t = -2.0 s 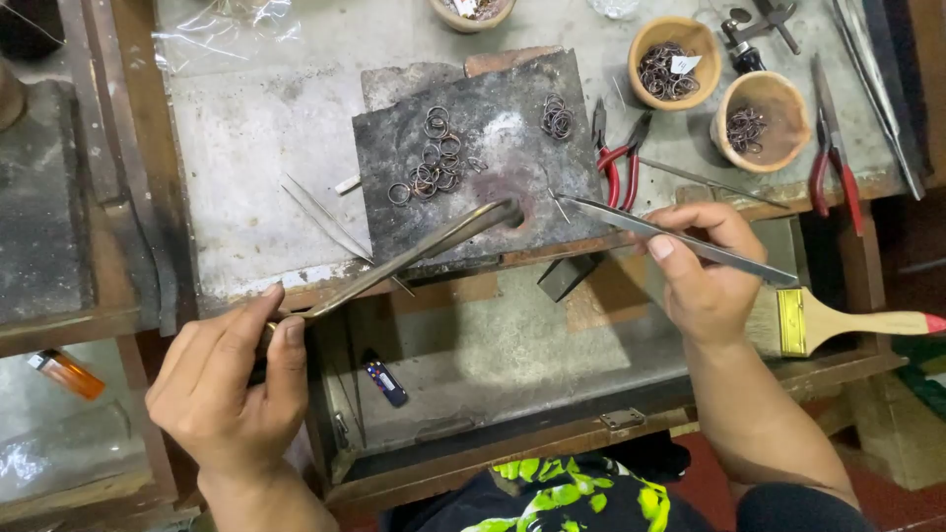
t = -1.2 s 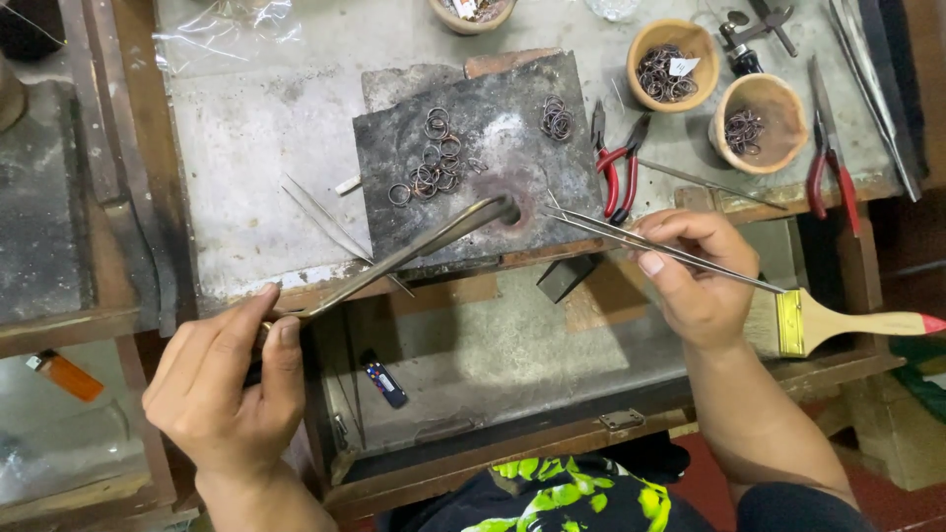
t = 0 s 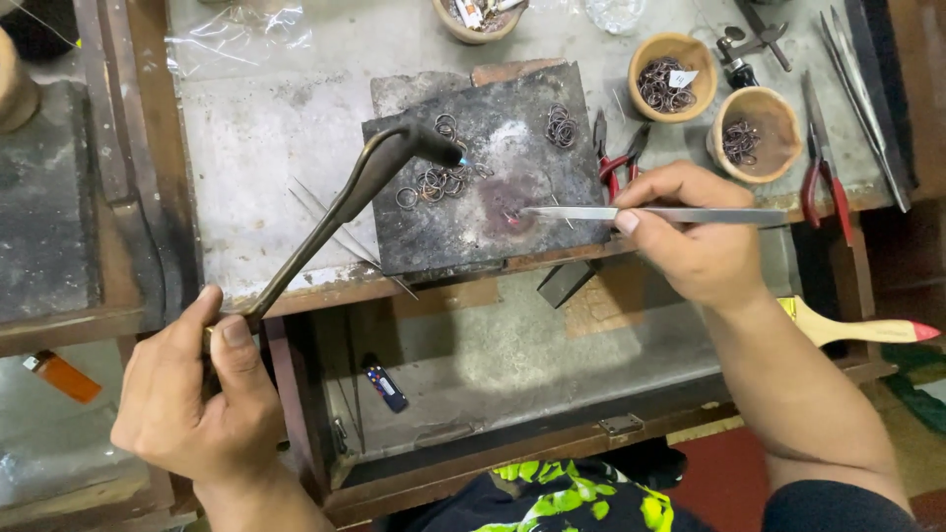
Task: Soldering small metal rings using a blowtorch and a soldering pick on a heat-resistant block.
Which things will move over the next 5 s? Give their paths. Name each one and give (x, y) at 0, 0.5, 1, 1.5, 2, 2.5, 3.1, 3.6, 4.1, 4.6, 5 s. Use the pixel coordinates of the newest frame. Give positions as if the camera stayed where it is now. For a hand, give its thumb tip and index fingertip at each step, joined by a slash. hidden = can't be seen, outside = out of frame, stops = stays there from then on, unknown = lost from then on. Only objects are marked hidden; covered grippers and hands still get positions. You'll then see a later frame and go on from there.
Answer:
gas blowtorch: (325, 231) (342, 242) (395, 265) (396, 257) (395, 260) (397, 258) (399, 258) (402, 260) (396, 259) (400, 257) (389, 255)
long steel tweezers: (655, 214) (675, 229) (678, 209) (683, 210) (667, 250) (660, 261) (656, 259) (660, 253) stops
small metal ring: (513, 216) (540, 231) (527, 214) stops
left hand: (225, 321)/(211, 291) (238, 321)/(224, 292) (283, 318)/(275, 295) (286, 315)/(281, 292) (285, 318)/(274, 295) (285, 318)/(275, 292) (292, 315)/(283, 292) (303, 317)/(284, 298) (285, 316)/(270, 294) (287, 319)/(276, 294) (279, 317)/(266, 292)
right hand: (620, 211)/(619, 203) (651, 231)/(647, 221) (645, 210)/(644, 201) (655, 211)/(660, 195) (646, 257)/(653, 242) (638, 268)/(652, 253) (635, 267)/(651, 253) (644, 260)/(659, 244) stops

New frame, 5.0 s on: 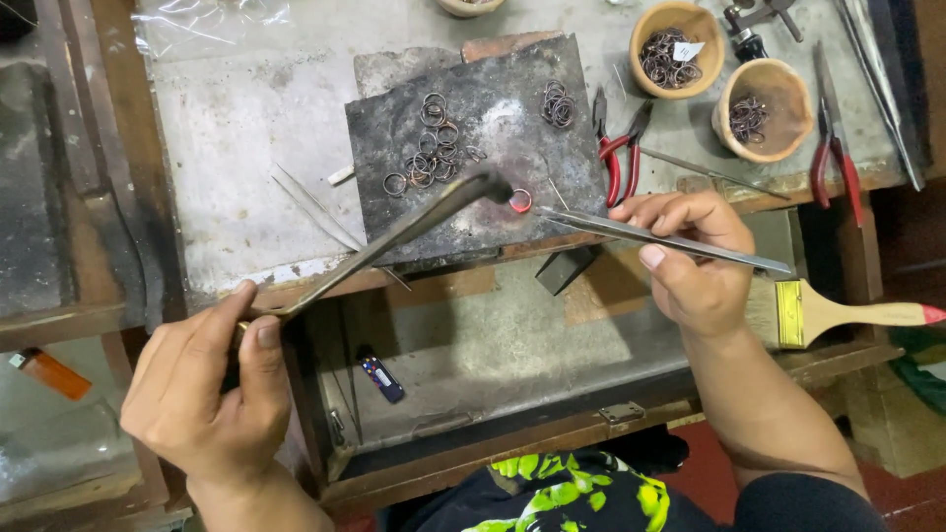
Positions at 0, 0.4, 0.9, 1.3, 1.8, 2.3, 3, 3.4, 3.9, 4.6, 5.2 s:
gas blowtorch: (375, 248) (383, 252) (396, 254) (327, 226) (289, 223) stops
long steel tweezers: (665, 241) (668, 238) (670, 237) (678, 230) (656, 225) (669, 215) (691, 241) (692, 240) (714, 224) (674, 213) (620, 248)
small metal ring: (520, 199) (520, 199) (520, 199) (520, 199) (516, 200) (538, 221) (561, 261) (576, 264) (596, 225) hidden hidden
left hand: (258, 317)/(244, 290) (268, 319)/(258, 291) (281, 313)/(268, 289) (224, 313)/(212, 286) (185, 329)/(178, 295) (193, 328)/(183, 295) stops
right hand: (646, 250)/(662, 233) (649, 245)/(663, 229) (651, 243)/(665, 227) (652, 233)/(666, 220) (626, 220)/(637, 214) (662, 217)/(661, 214) (697, 249)/(691, 238) (706, 247)/(695, 236) (705, 228)/(701, 216) (650, 210)/(660, 191) (588, 238)/(599, 232)

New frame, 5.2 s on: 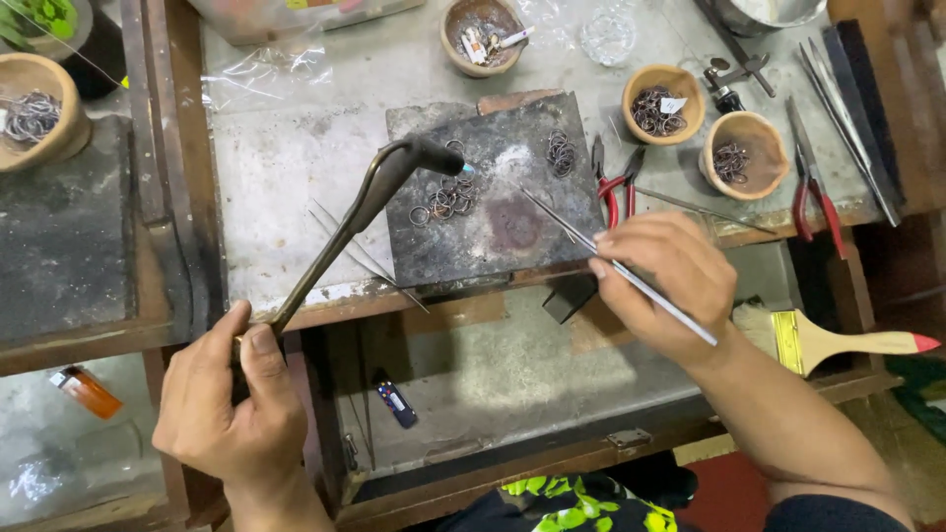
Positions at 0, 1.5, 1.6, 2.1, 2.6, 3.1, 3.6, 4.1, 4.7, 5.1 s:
gas blowtorch: (337, 242) (396, 264) (400, 265) (413, 265) (412, 260) (417, 261) (412, 259) (405, 260) stops
long steel tweezers: (619, 267) (649, 253) (654, 252) (640, 290) (625, 304) (621, 305) stops
left hand: (251, 328)/(241, 306) (298, 323)/(291, 308) (305, 321)/(297, 309) (320, 323)/(305, 313) (317, 323)/(305, 308) (322, 320)/(309, 308) (313, 319)/(305, 304) (305, 321)/(299, 306) stops
right hand: (591, 259)/(601, 254) (615, 249)/(617, 242) (621, 249)/(625, 237) (630, 301)/(631, 281) (605, 309)/(616, 297) (602, 310)/(610, 300) stops

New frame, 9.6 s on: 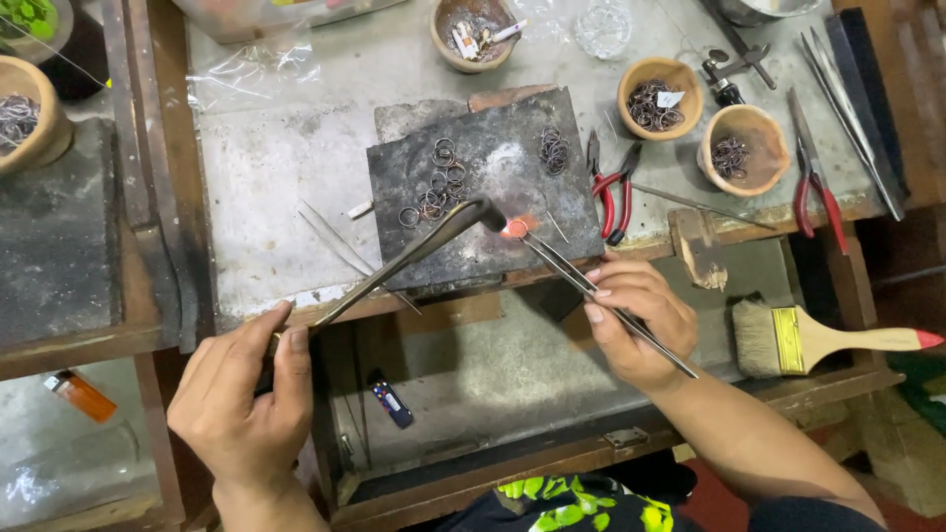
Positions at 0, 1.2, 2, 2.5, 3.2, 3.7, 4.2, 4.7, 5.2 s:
gas blowtorch: (393, 266) (377, 252) (391, 263) (396, 273) (381, 267) (360, 268) (401, 279) (386, 273) (392, 273)
long steel tweezers: (609, 304) (616, 302) (610, 304) (612, 305) (648, 293) (664, 261) (649, 275) stops
short thin solder wire: (557, 226) (557, 226) (557, 226) (557, 226) (557, 224) (558, 240) (540, 257) stops
left hand: (291, 324)/(288, 309) (288, 316)/(277, 304) (290, 325)/(284, 310) (294, 328)/(290, 312) (278, 331)/(273, 313) (256, 333)/(251, 317) (299, 333)/(288, 312) (291, 328)/(278, 316) (290, 335)/(281, 308)
right hand: (590, 306)/(595, 299) (595, 305)/(605, 294) (589, 306)/(596, 299) (591, 306)/(597, 299) (627, 280)/(635, 272) (654, 256)/(648, 248) (635, 272)/(633, 265) stops

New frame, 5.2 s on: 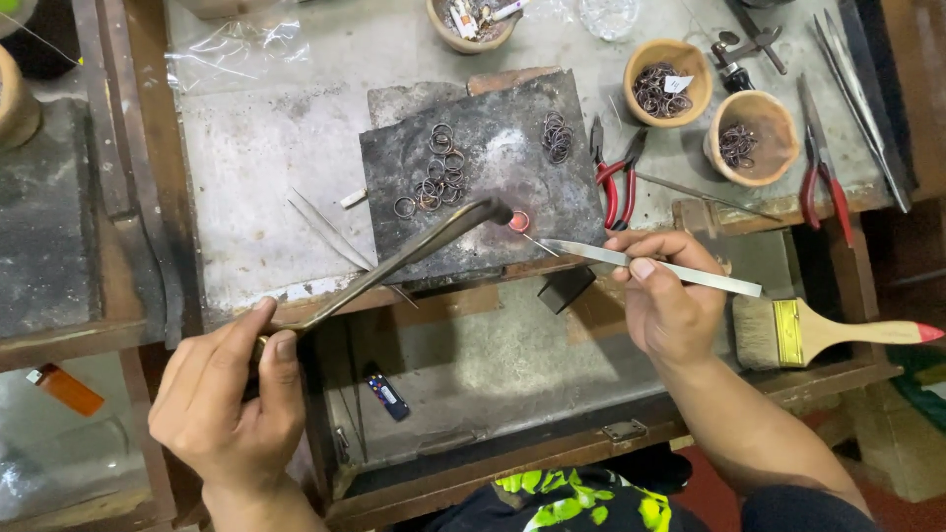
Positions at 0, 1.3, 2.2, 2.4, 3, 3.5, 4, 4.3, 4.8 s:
gas blowtorch: (387, 267) (400, 272) (398, 269) (404, 271) (336, 245) (321, 237) stops
long steel tweezers: (650, 266) (649, 262) (654, 259) (671, 261) (671, 263) (650, 239) (674, 243) (682, 251) (686, 261)
small metal ring: (519, 220) (519, 220) (519, 220) (519, 220) (519, 220) (515, 219) (541, 235) (545, 240) (541, 244)
short thin solder wire: (540, 244) (539, 242) (546, 237) (564, 216) stops
left hand: (280, 333)/(270, 305) (301, 325)/(287, 304) (295, 323)/(282, 304) (305, 325)/(291, 304) (241, 329)/(231, 303) (225, 332)/(218, 306) stops
right hand: (636, 263)/(635, 256) (634, 259)/(631, 253) (644, 256)/(637, 248) (658, 251)/(655, 244) (646, 264)/(651, 247) (613, 235)/(611, 226) (660, 239)/(645, 231) (673, 249)/(652, 238) (673, 256)/(654, 244)

